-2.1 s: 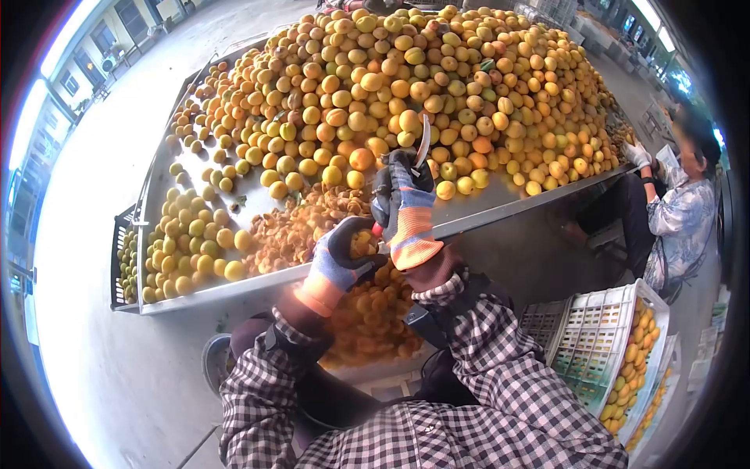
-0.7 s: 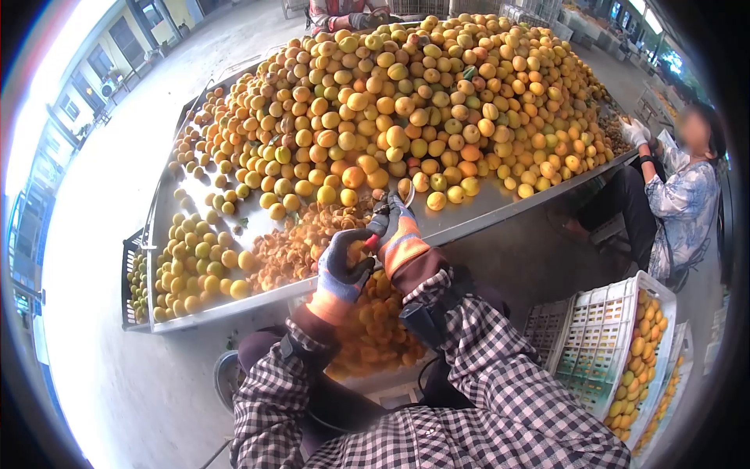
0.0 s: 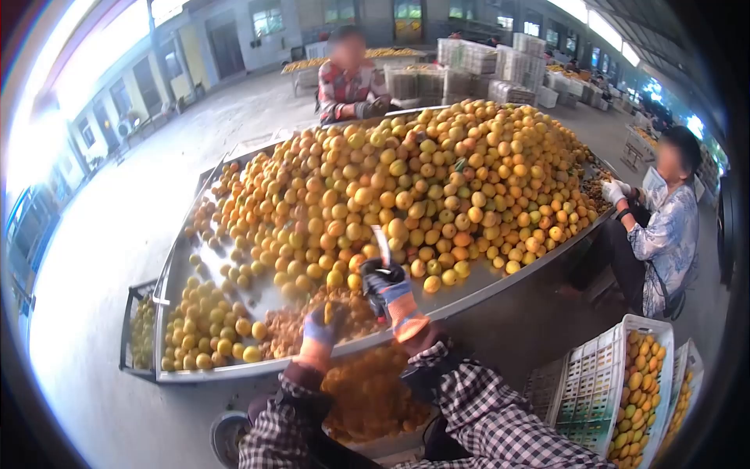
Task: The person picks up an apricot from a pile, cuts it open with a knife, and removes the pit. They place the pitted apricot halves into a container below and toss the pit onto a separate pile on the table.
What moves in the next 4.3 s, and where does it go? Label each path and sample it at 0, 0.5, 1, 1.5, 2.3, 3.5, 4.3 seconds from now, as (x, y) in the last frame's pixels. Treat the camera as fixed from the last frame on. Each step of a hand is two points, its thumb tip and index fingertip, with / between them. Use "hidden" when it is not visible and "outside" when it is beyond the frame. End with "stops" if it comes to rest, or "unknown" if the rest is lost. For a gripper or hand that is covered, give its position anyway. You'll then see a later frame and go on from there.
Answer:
curved pitting knife: (383, 256) (346, 304) (373, 285) (428, 265) (374, 287) (346, 310) (343, 312)
cut apricot half: (329, 313) (343, 328) (358, 344) hidden hidden hidden hidden
yellow apricot: (432, 284) (432, 284) (432, 284) (431, 283) (361, 309) (339, 310) (333, 307)
left hand: (345, 308)/(345, 308) (356, 329)/(353, 306) (357, 343)/(369, 333) (390, 394)/(398, 389) (373, 319)/(364, 293) (348, 317)/(343, 302) (333, 311)/(342, 301)
right hand: (361, 274)/(363, 264) (340, 309)/(344, 299) (373, 291)/(374, 285) (430, 284)/(436, 266) (365, 307)/(365, 298) (351, 330)/(352, 317) (348, 331)/(344, 317)

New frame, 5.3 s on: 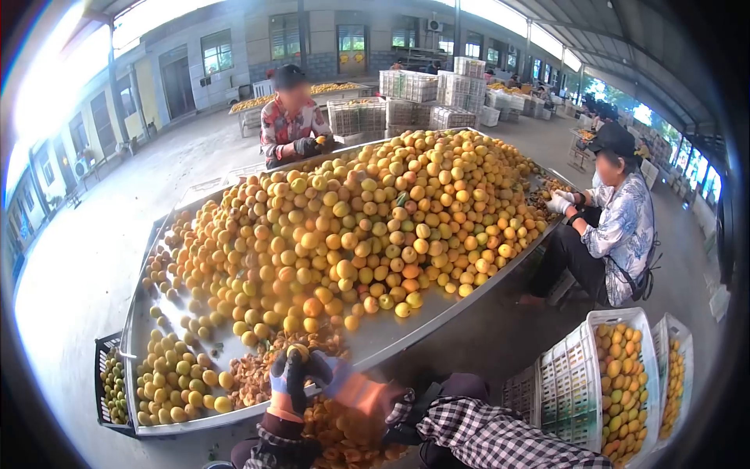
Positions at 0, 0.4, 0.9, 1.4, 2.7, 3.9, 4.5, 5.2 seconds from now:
curved pitting knife: hidden hidden hidden (310, 353) (299, 368) (356, 311) (338, 316) (335, 308)
yellow apricot: (298, 353) (302, 350) (293, 349) (300, 347) (293, 362) (328, 374) stops
left hand: (296, 353)/(308, 349) (291, 346)/(307, 345) (288, 346)/(308, 350) (299, 345)/(295, 331) (296, 370)/(291, 352) (339, 377)/(337, 364) stops
right hand: (309, 371)/(307, 357) (310, 372)/(313, 353) (303, 366)/(305, 354) (315, 362)/(309, 332) (304, 380)/(287, 353) (330, 326)/(324, 317) (318, 336)/(310, 322) (319, 327)/(309, 321)

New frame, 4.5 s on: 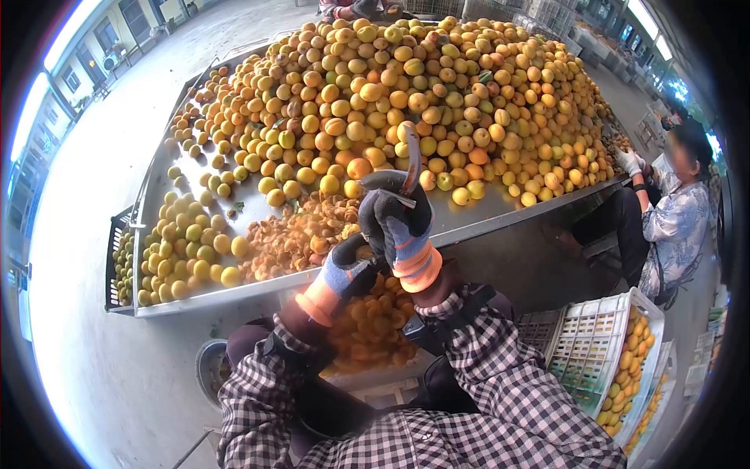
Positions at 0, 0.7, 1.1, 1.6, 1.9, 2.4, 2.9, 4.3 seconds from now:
curved pitting knife: (411, 176) (407, 165) (416, 163) (449, 155) (430, 161) (397, 174) (418, 171) (486, 154)
yellow apricot: (364, 252) (363, 253) (368, 259) (363, 246) (360, 246) (359, 244) (358, 242) (340, 237)
left hand: (382, 257)/(381, 242) (381, 263)/(382, 240) (381, 274)/(378, 242) (375, 255)/(371, 234) (380, 255)/(373, 234) (372, 252)/(365, 228) (369, 250)/(367, 228) (340, 221)/(355, 224)
right hand: (378, 199)/(367, 177) (380, 186)/(364, 177) (401, 171)/(385, 172) (424, 160)/(414, 151) (403, 170)/(393, 158) (361, 191)/(364, 173) (406, 169)/(394, 172) (475, 156)/(466, 157)

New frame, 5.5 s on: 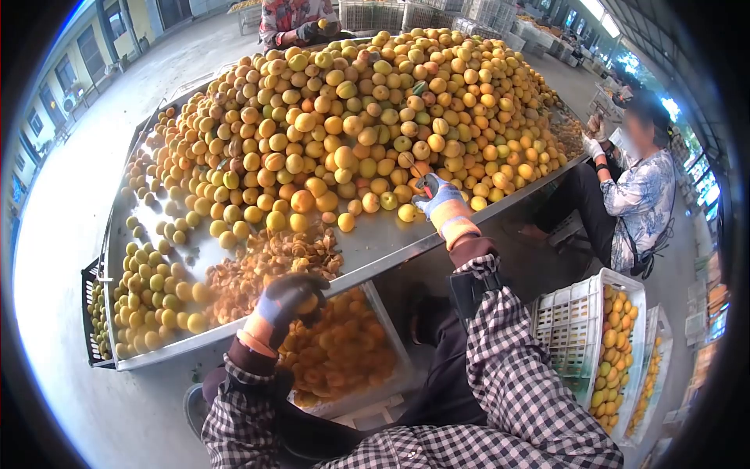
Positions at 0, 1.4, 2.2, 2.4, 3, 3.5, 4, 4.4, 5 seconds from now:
curved pitting knife: (420, 179) (298, 259) (295, 271) (290, 270) (287, 264) (290, 266) (292, 269) (290, 266) (287, 260)
yellow-orange apricot: (370, 202) (278, 254) (285, 266) (282, 267) (279, 258) (283, 259) (284, 261) (276, 259) (278, 254)
left hand: (308, 287)/(323, 288) (271, 271)/(258, 241) (285, 287)/(269, 250) (281, 287)/(271, 252) (262, 267)/(277, 249) (279, 268)/(286, 252) (262, 258)/(290, 256) (253, 255)/(282, 261) (277, 260)/(272, 241)
right hand: (414, 202)/(424, 181) (298, 272)/(290, 251) (307, 290)/(296, 273) (300, 296)/(292, 279) (299, 291)/(292, 271) (299, 287)/(292, 273) (297, 291)/(296, 274) (291, 293)/(290, 268) (289, 285)/(280, 248)

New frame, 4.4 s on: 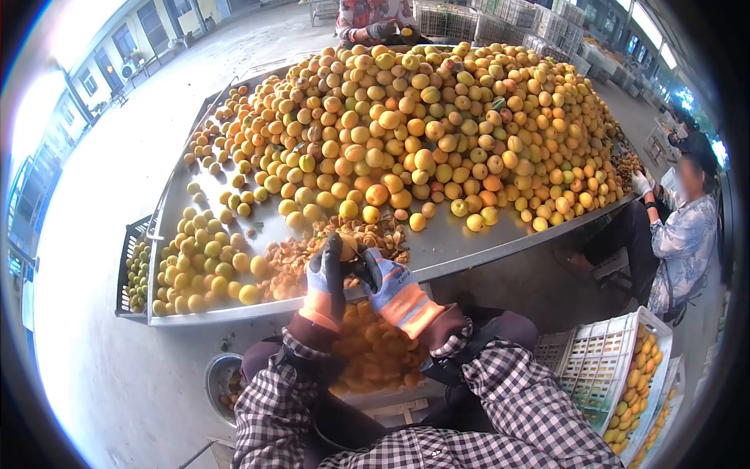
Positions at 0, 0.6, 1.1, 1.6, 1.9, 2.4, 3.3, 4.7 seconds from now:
curved pitting knife: (365, 253) (363, 248) (366, 246) (401, 258) (462, 197) (441, 199) (432, 202) (454, 179)
yellow-orange apricot: (345, 246) (350, 242) (350, 249) (343, 260) (383, 278) (376, 277) (375, 269) hidden
left hand: (333, 237)/(359, 248) (358, 246)/(354, 226) (349, 259)/(349, 230) (349, 271)/(356, 240) (396, 286)/(394, 264) (395, 282)/(391, 264) (389, 278)/(385, 259) (354, 242)/(337, 238)
right hand: (360, 280)/(364, 256) (361, 271)/(358, 235) (363, 261)/(365, 238) (390, 274)/(377, 257) (431, 207)/(416, 201) (412, 210)/(400, 209) (417, 198)/(407, 208) (438, 176)/(429, 187)

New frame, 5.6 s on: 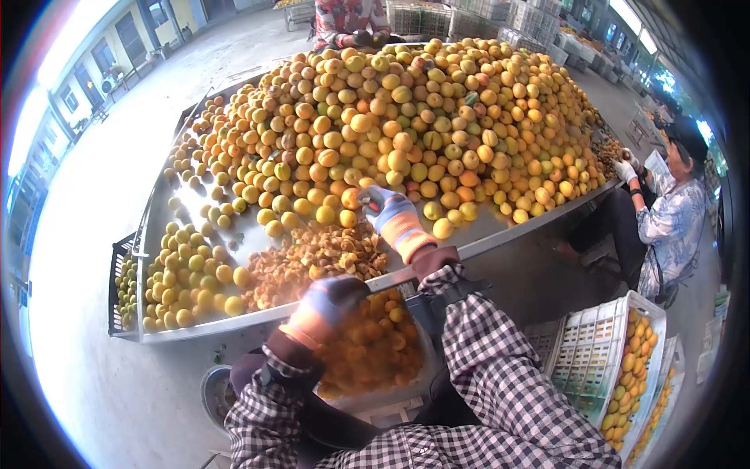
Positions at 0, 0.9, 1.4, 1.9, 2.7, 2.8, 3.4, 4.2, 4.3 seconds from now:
curved pitting knife: (369, 204) (340, 222) (336, 252) (332, 261) (331, 265) (333, 264) (334, 258) hidden hidden
large orange apricot: (353, 198) (315, 256) (307, 256) (313, 261) (310, 260) (311, 258) (320, 254) stops
left hand: (362, 295)/(365, 290) (326, 270)/(324, 236) (321, 274)/(311, 231) (326, 282)/(323, 239) (316, 269)/(316, 234) (314, 269)/(318, 237) (317, 260)/(329, 246) (297, 244)/(329, 248) (297, 243)/(330, 249)
right hand: (364, 208)/(367, 194) (331, 256)/(331, 231) (349, 272)/(345, 258) (346, 284)/(344, 261) (340, 288)/(339, 269) (339, 288)/(339, 271) (337, 282)/(339, 270) (331, 280)/(340, 269) (328, 282)/(339, 270)

